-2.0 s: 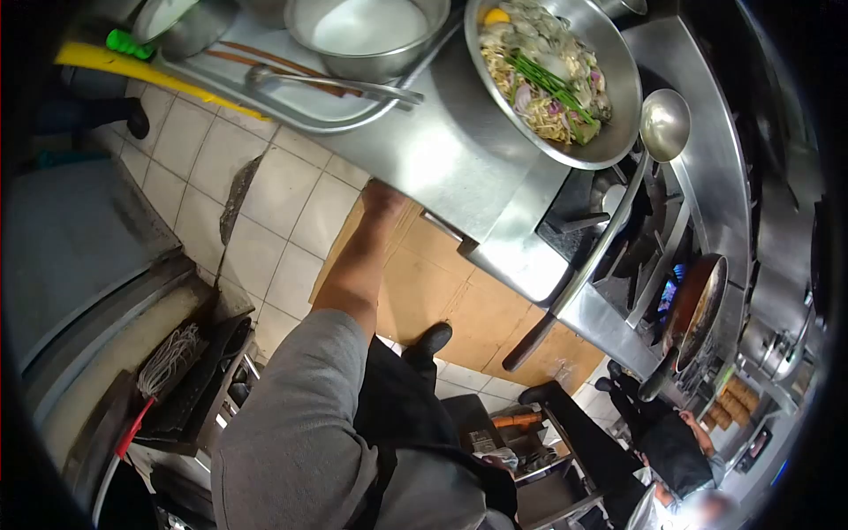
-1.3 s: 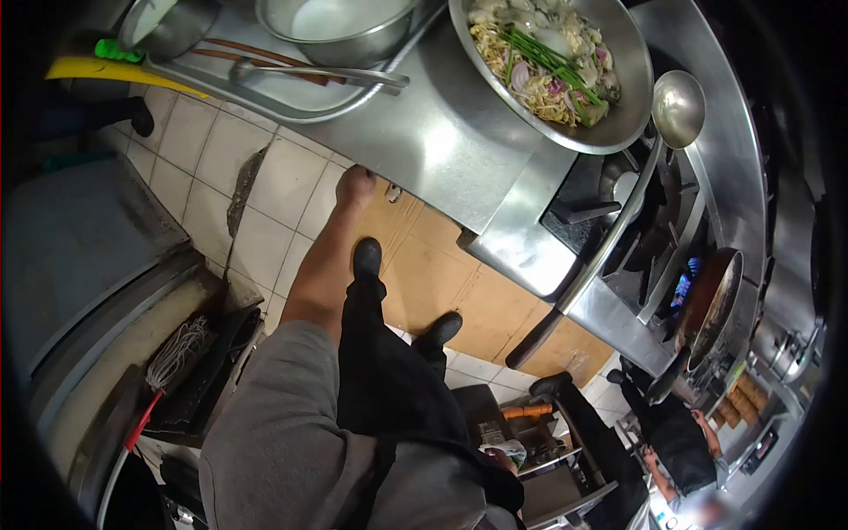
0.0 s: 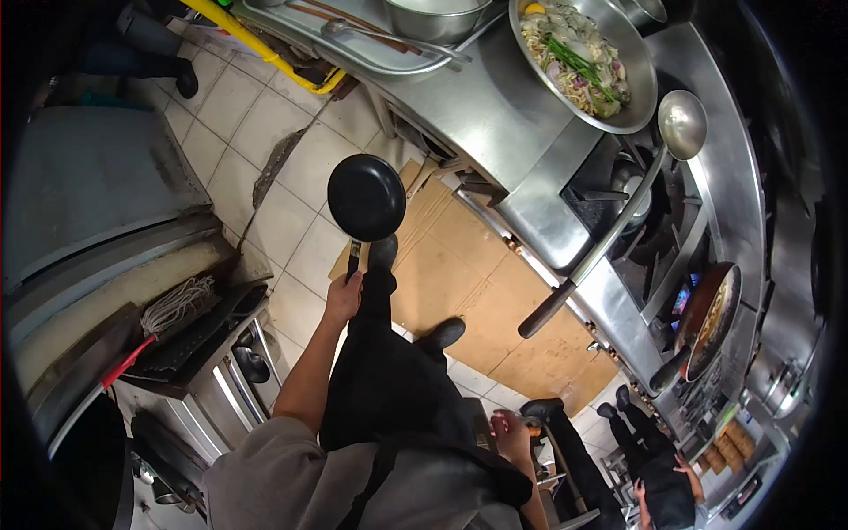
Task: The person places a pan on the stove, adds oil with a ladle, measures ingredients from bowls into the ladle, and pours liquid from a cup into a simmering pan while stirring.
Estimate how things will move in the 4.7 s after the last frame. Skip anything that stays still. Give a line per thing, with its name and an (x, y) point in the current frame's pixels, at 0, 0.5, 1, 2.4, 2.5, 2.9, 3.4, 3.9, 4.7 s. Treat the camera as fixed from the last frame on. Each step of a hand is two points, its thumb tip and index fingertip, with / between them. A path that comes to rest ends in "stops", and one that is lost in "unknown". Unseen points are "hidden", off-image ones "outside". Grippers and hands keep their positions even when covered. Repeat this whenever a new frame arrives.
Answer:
black frying pan: (366, 199) (401, 247) (461, 325) (533, 487) (567, 478) (622, 368) (718, 154) hidden hidden
long steel ladle: (623, 216) (623, 216) (623, 216) (623, 216) (623, 216) (623, 216) (654, 234) (784, 360) hidden
left hand: (360, 266)/(360, 283) (407, 339)/(404, 353) (400, 194)/(395, 191) (467, 511)/(470, 509) (463, 515)/(463, 516) (426, 495)/(418, 499) (490, 394)/(456, 408) unknown
right hand: (494, 416)/(494, 412) (396, 325)/(391, 323) (470, 371)/(470, 380) (462, 511)/(437, 497) (492, 504)/(464, 478) (578, 321)/(549, 307) (637, 348)/(653, 330) (719, 496)/(726, 477) unknown

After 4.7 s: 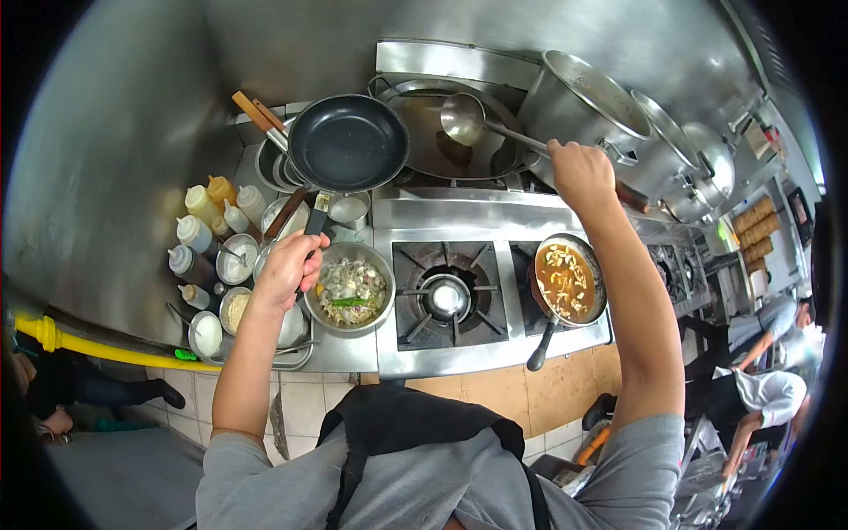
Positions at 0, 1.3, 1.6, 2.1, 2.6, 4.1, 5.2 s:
black frying pan: (347, 144) (410, 115) (428, 122) (506, 163) (622, 288) (638, 275) (635, 278)
long steel ladle: (533, 144) (548, 121) (553, 129) (624, 194) (669, 339) (679, 344) (670, 322)
left hand: (315, 235)/(324, 243) (381, 166)/(387, 173) (399, 168)/(405, 173) (475, 231)/(481, 238) (598, 366)/(599, 373) (636, 309)/(633, 317) (597, 373)/(586, 373)
right hand: (564, 158)/(563, 154) (576, 145)/(582, 143) (583, 153)/(587, 142) (668, 246)/(669, 231) (674, 401)/(683, 389) (678, 372)/(681, 368) (670, 357)/(671, 354)

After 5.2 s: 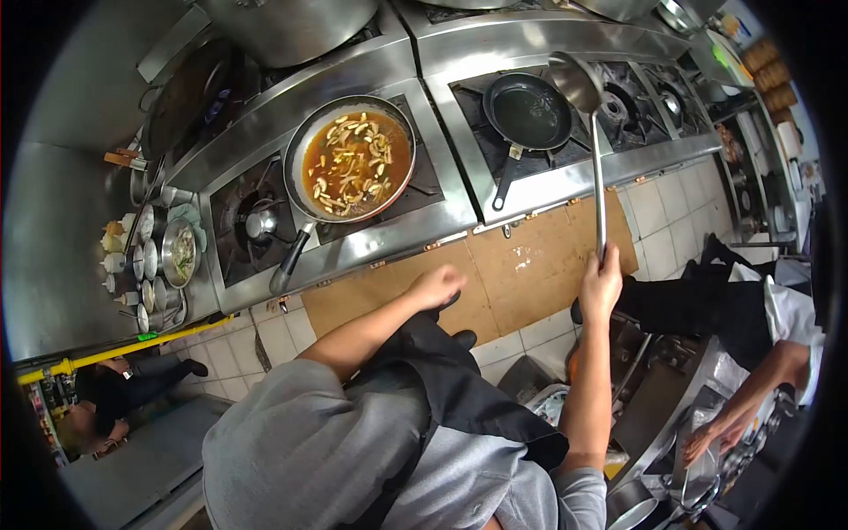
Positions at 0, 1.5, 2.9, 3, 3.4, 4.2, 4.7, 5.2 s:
long steel ladle: (598, 179) (509, 407) (520, 453) (528, 464) (587, 522) (642, 500) (675, 462) (594, 480)
left hand: (461, 276)/(455, 275) (533, 210)/(526, 215) (487, 296)/(482, 291) (469, 316)/(464, 310) (453, 325)/(445, 319) (442, 332)/(434, 328) (433, 330)/(424, 326) (436, 350)/(427, 342)
right hand: (595, 251)/(601, 242) (488, 436)/(487, 440) (493, 478)/(487, 486) (498, 485)/(492, 492) (550, 517)/(544, 517) (635, 498)/(630, 496) (669, 458)/(665, 459) (561, 466)/(558, 465)

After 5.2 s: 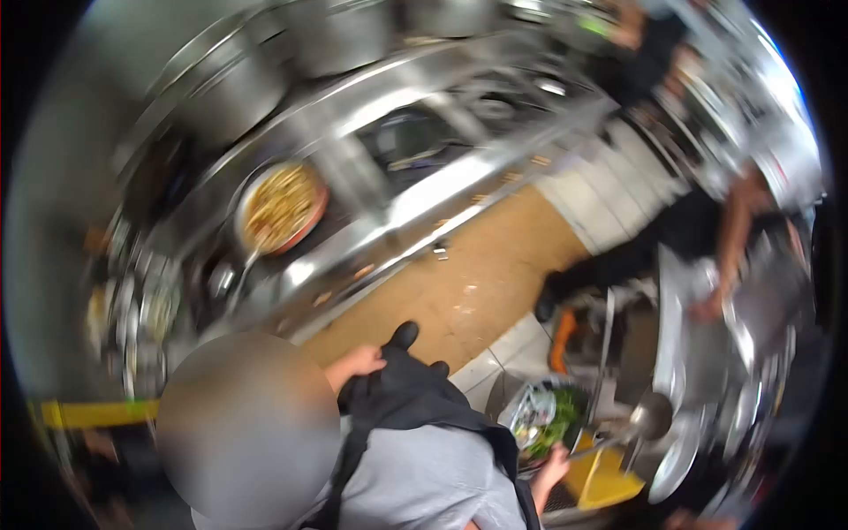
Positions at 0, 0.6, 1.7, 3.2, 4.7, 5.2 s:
long steel ladle: (603, 444) (474, 370) (379, 371) (289, 227) (186, 280) (266, 247)
left hand: (385, 360)/(377, 357) (327, 423)/(323, 432) (218, 400)/(220, 401) (222, 303)/(220, 295) (158, 381)/(152, 378) (159, 380)/(153, 375)
right hand: (558, 442)/(555, 443) (486, 409)/(491, 406) (355, 393)/(357, 402) (268, 242)/(277, 247) (169, 296)/(175, 294) (248, 267)/(261, 260)

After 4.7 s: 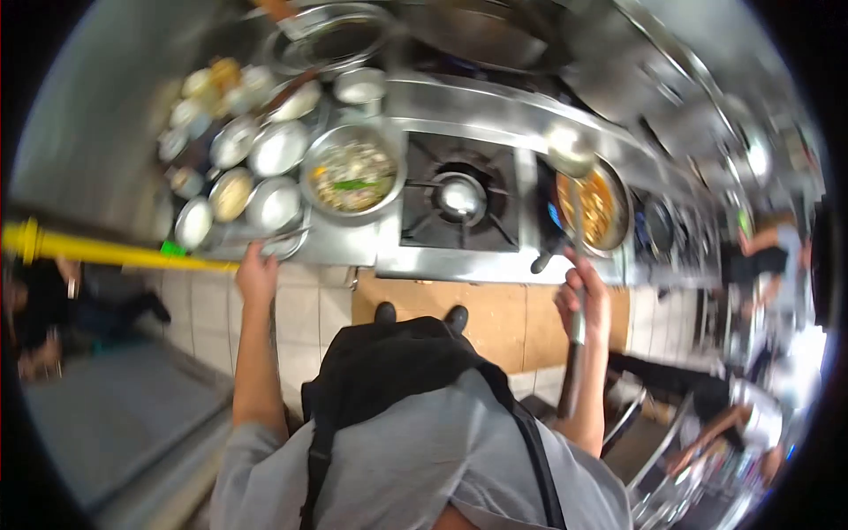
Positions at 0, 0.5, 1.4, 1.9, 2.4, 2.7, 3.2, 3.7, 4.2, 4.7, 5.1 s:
long steel ladle: (578, 238) (612, 259) (434, 211) stops
long metal tasting spoon: (281, 237) (284, 236) (337, 271) (543, 269) (620, 249) (629, 251) (685, 270) (741, 361) (438, 243) (294, 237) (286, 245)
left hand: (274, 252)/(263, 240) (271, 248)/(261, 235) (319, 281)/(317, 277) (441, 288)/(438, 279) (374, 336)/(365, 333) (373, 348)/(363, 346) (386, 346)/(375, 345) (385, 360)/(378, 359) (423, 346)/(421, 327) (318, 408)/(329, 379) (288, 377)/(295, 360)
right hand: (588, 258)/(571, 249) (607, 269)/(611, 269) (433, 223)/(442, 213) (563, 266)/(548, 269) (634, 249)/(629, 247) (643, 252)/(638, 249) (721, 268)/(713, 268) (763, 325)/(765, 308) (467, 242)/(454, 238) (291, 237)/(290, 236) (403, 266)/(417, 266)

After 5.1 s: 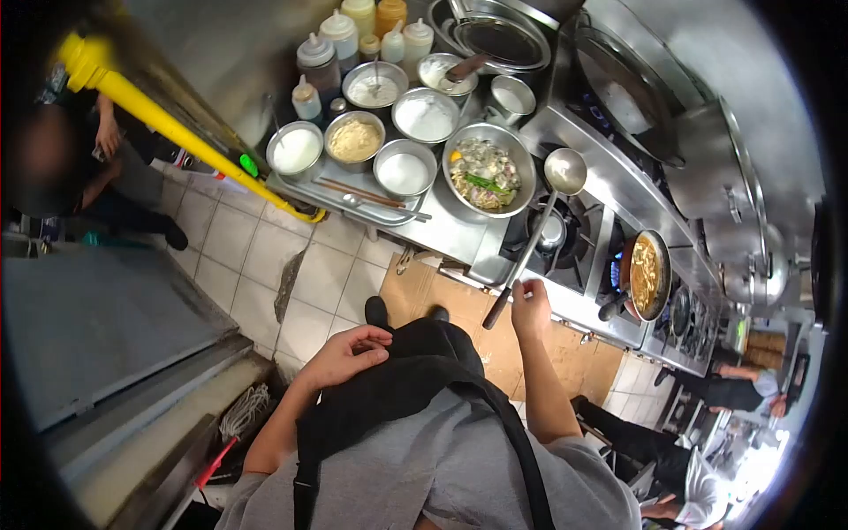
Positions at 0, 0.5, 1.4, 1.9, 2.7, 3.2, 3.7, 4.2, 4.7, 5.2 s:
long steel ladle: (531, 245) (547, 244) (333, 282) (183, 302) (156, 275) (157, 273) (168, 254) (177, 237) stops
metal seasoning spoon: (274, 117) (274, 117) (282, 126) (286, 131) (310, 137) (318, 132) (332, 130) (347, 135) (339, 123) (365, 128)
left hand: (386, 355)/(392, 338) (424, 343)/(422, 319) (294, 267)/(321, 285) (154, 282)/(184, 295) (119, 274)/(145, 272) (121, 271)/(145, 267) (129, 254)/(155, 253) (130, 245)/(155, 241) (135, 242)/(160, 241) (138, 239)/(164, 240)
right hand: (511, 276)/(519, 280) (554, 240)/(545, 242) (462, 310)/(452, 300) (277, 139)/(288, 121) (312, 122)/(312, 128) (331, 117)/(327, 122) (349, 116)/(345, 118) (363, 122)/(357, 127) (358, 112)/(350, 113) (370, 119)/(373, 120)

